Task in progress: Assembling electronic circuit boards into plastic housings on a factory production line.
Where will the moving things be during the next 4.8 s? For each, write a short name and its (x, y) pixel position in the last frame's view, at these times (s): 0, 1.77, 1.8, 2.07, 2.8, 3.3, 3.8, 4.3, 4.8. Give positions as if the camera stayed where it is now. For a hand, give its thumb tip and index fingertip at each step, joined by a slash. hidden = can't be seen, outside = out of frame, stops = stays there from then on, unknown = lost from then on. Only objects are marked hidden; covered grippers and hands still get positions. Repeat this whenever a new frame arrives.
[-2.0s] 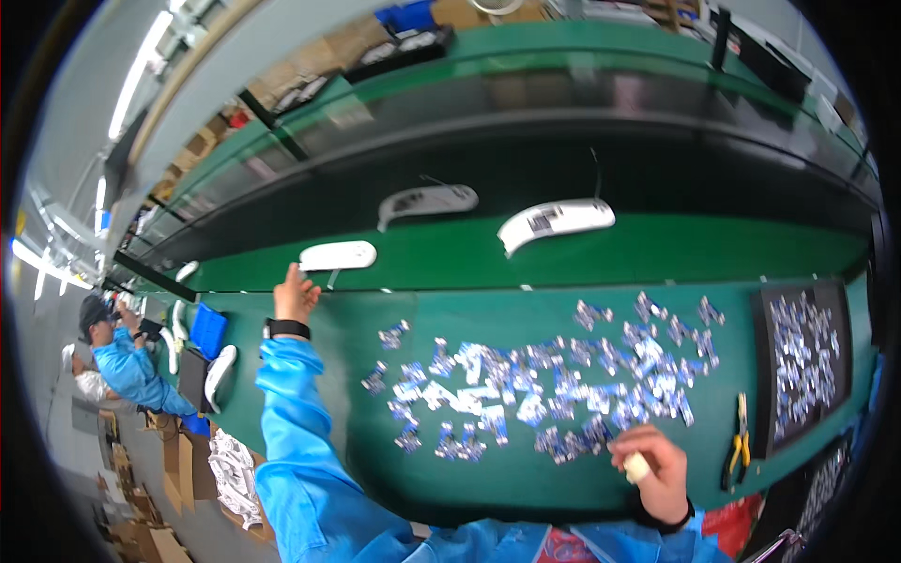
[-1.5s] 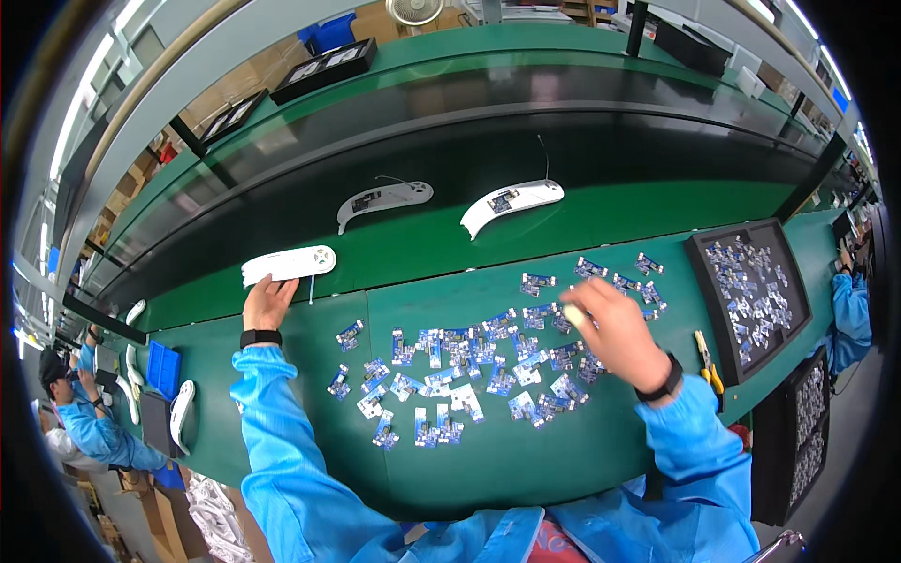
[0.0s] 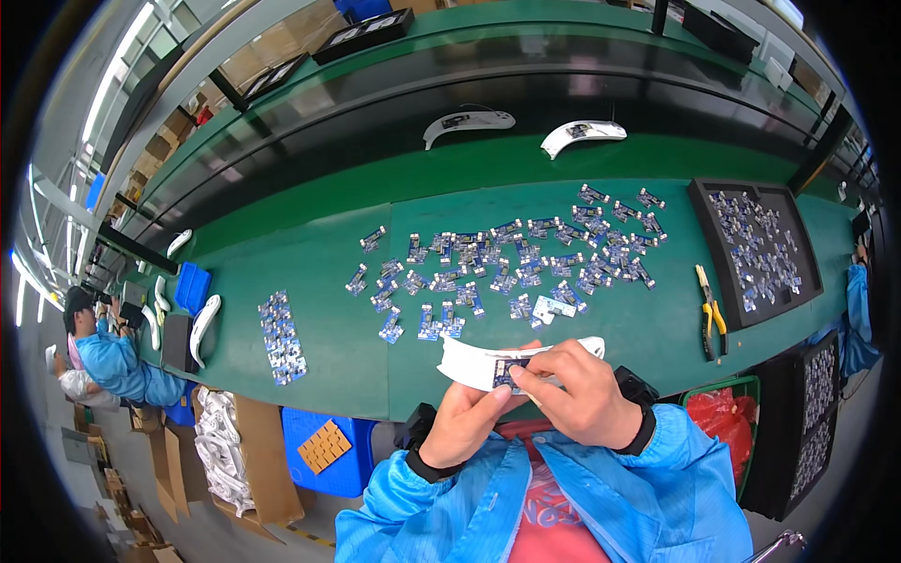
white curved plastic housing: (515, 366) (388, 149) (384, 152) (388, 161) (447, 126) stops
yellow-handled pliers: (711, 311) (711, 311) (711, 311) (711, 311) (711, 311) (711, 311) (685, 308) (682, 353) (705, 459)
blue circuit board panel with orange back: (324, 446) (324, 446) (324, 446) (324, 446) (316, 441) (315, 424) (315, 389) (602, 392) (676, 438)
small blue circuit board: (511, 372) (359, 139) (358, 143) hidden hidden hidden (458, 117) (458, 117) hidden
left hand: (506, 389)/(518, 346) (351, 150)/(361, 147) (351, 148)/(359, 146) (359, 159)/(371, 160) (323, 462)/(311, 447) (299, 436)/(293, 426) (273, 413)/(259, 398) (592, 376)/(610, 368) (684, 426)/(691, 422)
right hand: (536, 390)/(518, 370) (571, 284)/(560, 266) (571, 281)/(559, 265) (573, 284)/(560, 277) (566, 317)/(555, 302) (691, 342)/(690, 325) (676, 344)/(696, 331) (710, 374)/(691, 369) (694, 483)/(697, 467)

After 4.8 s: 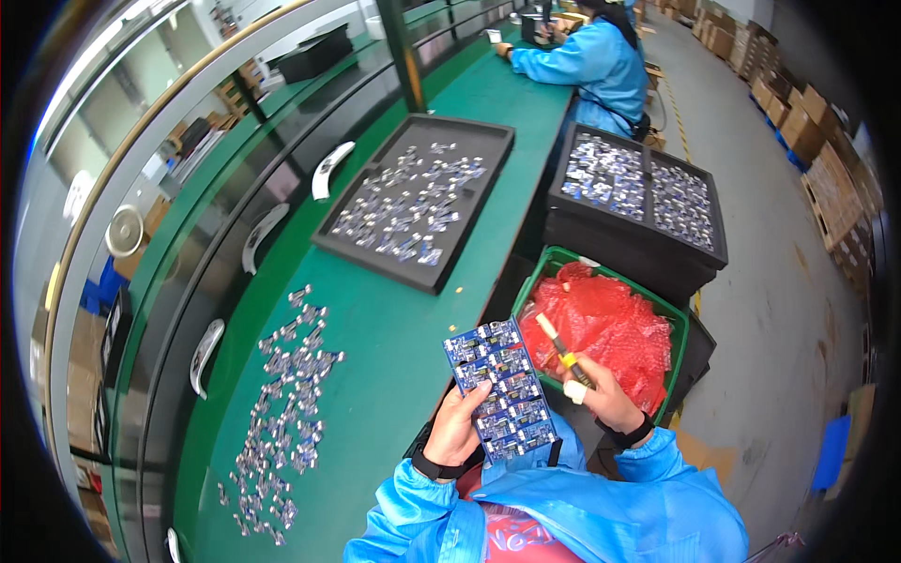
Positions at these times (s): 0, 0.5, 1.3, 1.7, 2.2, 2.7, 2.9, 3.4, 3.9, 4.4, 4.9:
yellow-handled pliers: (565, 355) (591, 351) (609, 352) (608, 360) (605, 361) (614, 353) (617, 364) (626, 367) (628, 374) (652, 323) (654, 321)
blue circuit board panel with orange back: (500, 390) (540, 375) (559, 359) (551, 350) (550, 346) (551, 350) (548, 345) (546, 338) (545, 333) (582, 382) (589, 361)
left hand: (487, 382)/(499, 366) (534, 364)/(543, 355) (554, 349)/(559, 339) (542, 340)/(550, 329) (541, 336)/(547, 323) (544, 336)/(547, 324) (538, 331)/(542, 321) (532, 326)/(536, 314) (533, 321)/(537, 309) (590, 354)/(594, 351) (555, 347)/(577, 344)
right hand: (568, 387)/(562, 370) (591, 383)/(578, 372) (597, 381)/(606, 361) (606, 395)/(604, 387) (602, 390)/(602, 379) (607, 382)/(611, 375) (619, 393)/(614, 390) (625, 398)/(621, 395) (631, 402)/(626, 407) (643, 352)/(635, 347) (646, 344)/(631, 339)

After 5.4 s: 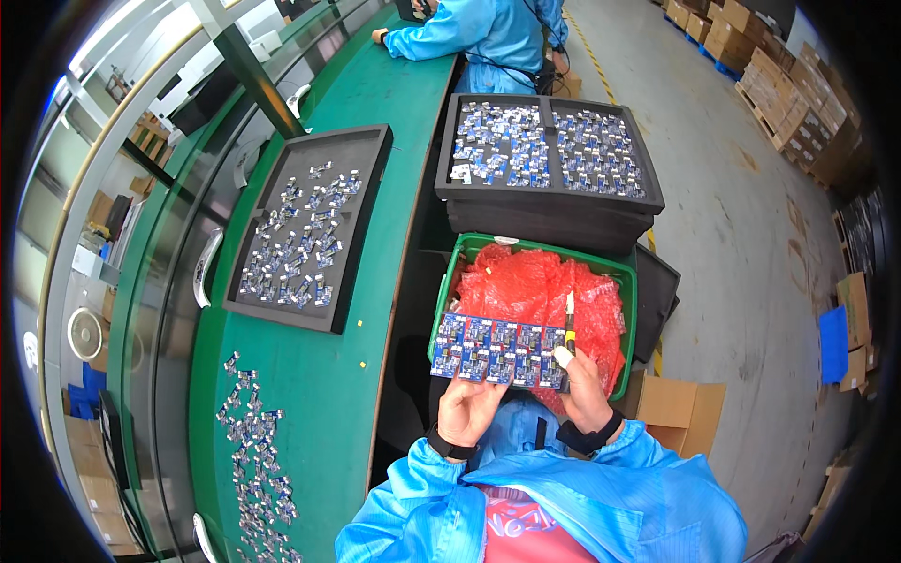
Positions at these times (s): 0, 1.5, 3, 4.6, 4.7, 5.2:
yellow-handled pliers: (570, 332) (545, 350) (566, 367) (413, 155) (422, 147) hidden
blue circuit board panel with orange back: (501, 352) (500, 367) (478, 340) (332, 473) (312, 497) outside
left hand: (480, 379)/(483, 343) (491, 352)/(494, 337) (459, 328)/(461, 313) (324, 472)/(316, 446) (309, 494)/(299, 473) outside
right hand: (561, 350)/(545, 343) (547, 382)/(556, 365) (576, 396)/(576, 387) (381, 185)/(398, 179) (389, 178)/(402, 175) (435, 116)/(439, 111)

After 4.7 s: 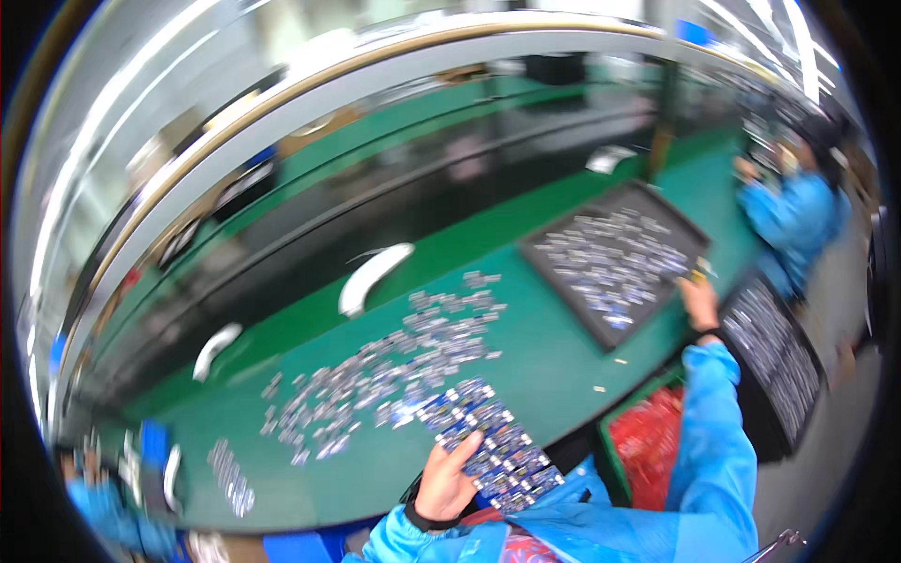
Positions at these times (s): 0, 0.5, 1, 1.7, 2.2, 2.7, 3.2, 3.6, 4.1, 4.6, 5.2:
white curved plastic housing: (373, 274) (373, 274) (373, 274) (406, 264) (315, 366) (327, 470) (328, 466) (346, 465) (350, 463) (353, 462) (360, 455)
yellow-handled pliers: (700, 273) hidden hidden (685, 287) stops
blue circuit board panel with orange back: (490, 445) (261, 480) (262, 465) (260, 478) (240, 462) stops
small blue circuit board: hidden hidden hidden hidden hidden hidden (393, 396) (346, 469) (351, 465) (355, 463) (361, 455)
left hand: (476, 437)/(478, 414) (253, 474)/(246, 461) (259, 452)/(246, 442) (249, 471)/(230, 457) (370, 452)/(346, 398) (347, 485)/(340, 456) (381, 487)/(356, 448) (405, 486)/(387, 443) (409, 481)/(391, 442) (394, 473)/(399, 447) (392, 460)/(406, 438)
right hand: (680, 279)/(684, 284) (717, 257)/(720, 255) (619, 238)/(620, 213) (431, 248)/(405, 244) (355, 394)/(338, 339) (409, 394)/(405, 386) (421, 398)/(409, 389) (396, 476)/(373, 462) (406, 477)/(377, 460) (407, 470)/(382, 459) (415, 449)/(406, 429)

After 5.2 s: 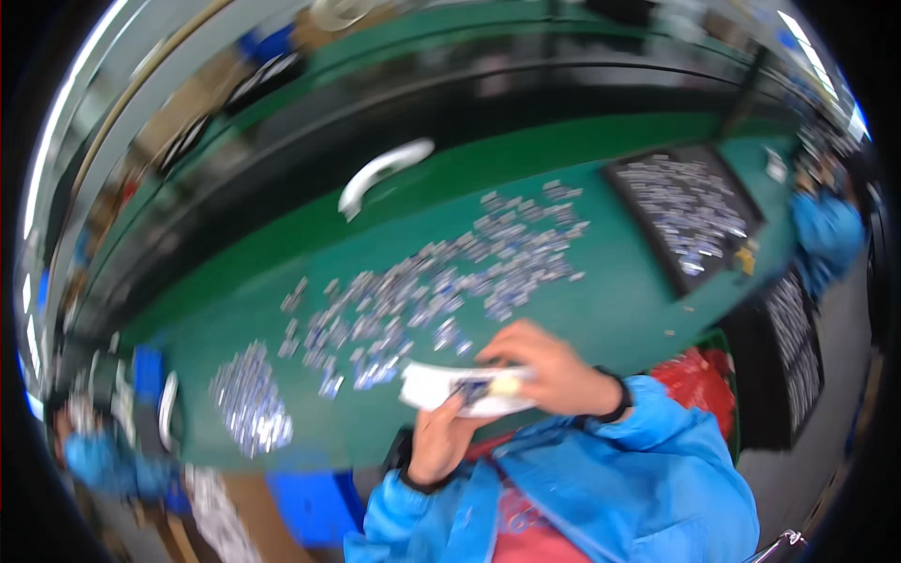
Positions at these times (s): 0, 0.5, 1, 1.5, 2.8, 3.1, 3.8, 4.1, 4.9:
white curved plastic housing: (469, 390) (662, 271) (267, 204) (394, 147) stops
white curved plastic housing: (383, 169) (383, 169) (383, 169) (414, 165) (430, 443) (403, 434) (436, 433) stops
small blue circuit board: (472, 390) (738, 253) (257, 204) (379, 148) stops
small blue circuit board: hidden hidden hidden hidden (472, 330) (476, 323) (431, 437) stops
left hand: (458, 395)/(471, 369) (320, 339)/(342, 321) (242, 243)/(254, 235) (265, 254)/(273, 256) (470, 459)/(455, 412) (448, 453)/(428, 402) (485, 452)/(463, 399) (483, 447)/(466, 399) (440, 436)/(453, 408)
right hand: (500, 382)/(487, 356) (499, 329)/(494, 283) (529, 278)/(518, 258) (447, 158)/(435, 143) (493, 384)/(488, 373) (499, 329)/(492, 321) (476, 443)/(451, 428) stops

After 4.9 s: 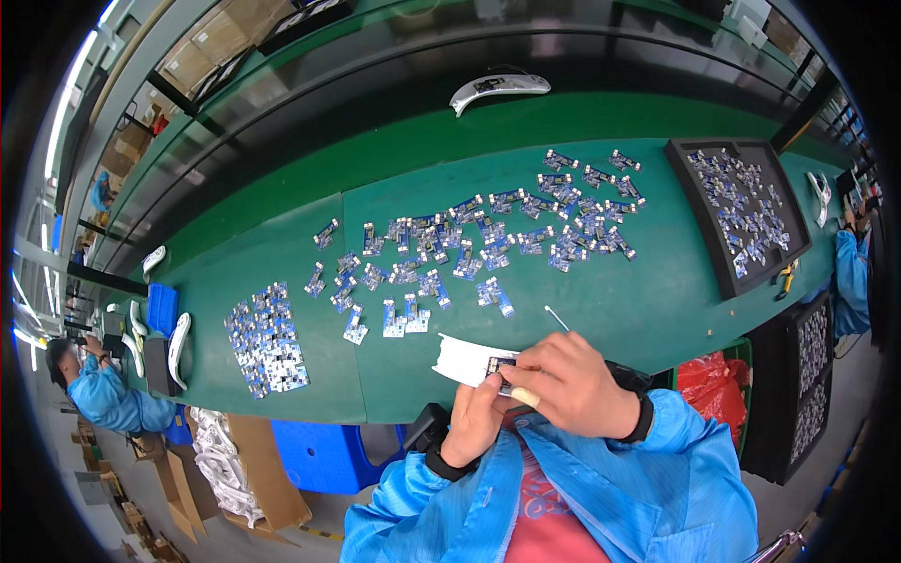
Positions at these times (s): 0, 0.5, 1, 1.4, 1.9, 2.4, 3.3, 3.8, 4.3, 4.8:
white curved plastic housing: (504, 373) (499, 350) (353, 108) stops
blue circuit board panel with orange back: (279, 338) (279, 338) (279, 338) (279, 338) (276, 322) (285, 334) (348, 367) (329, 363) (315, 363) (315, 363)
small blue circuit board: (501, 370) (501, 349) (341, 107) (334, 104) stops
short strip of blue circuit boards: hidden hidden hidden hidden hidden hidden hidden (387, 310) (426, 329) (474, 324)
left hand: (494, 376)/(509, 350) (489, 347)/(508, 324) (346, 128)/(358, 123) (350, 144)/(360, 153) (308, 345)/(275, 338) (304, 346)/(269, 332) (346, 377)/(329, 337) (319, 354)/(300, 327) (419, 348)/(426, 344) (458, 336)/(466, 332)
right hand: (531, 387)/(516, 364) (533, 342)/(526, 312) (591, 277)/(575, 261) (596, 261)/(580, 255) (569, 293)/(558, 286) (466, 339)/(451, 327) (373, 332)/(346, 295) (407, 328)/(391, 282) (449, 329)/(440, 309) (490, 313)/(485, 325)

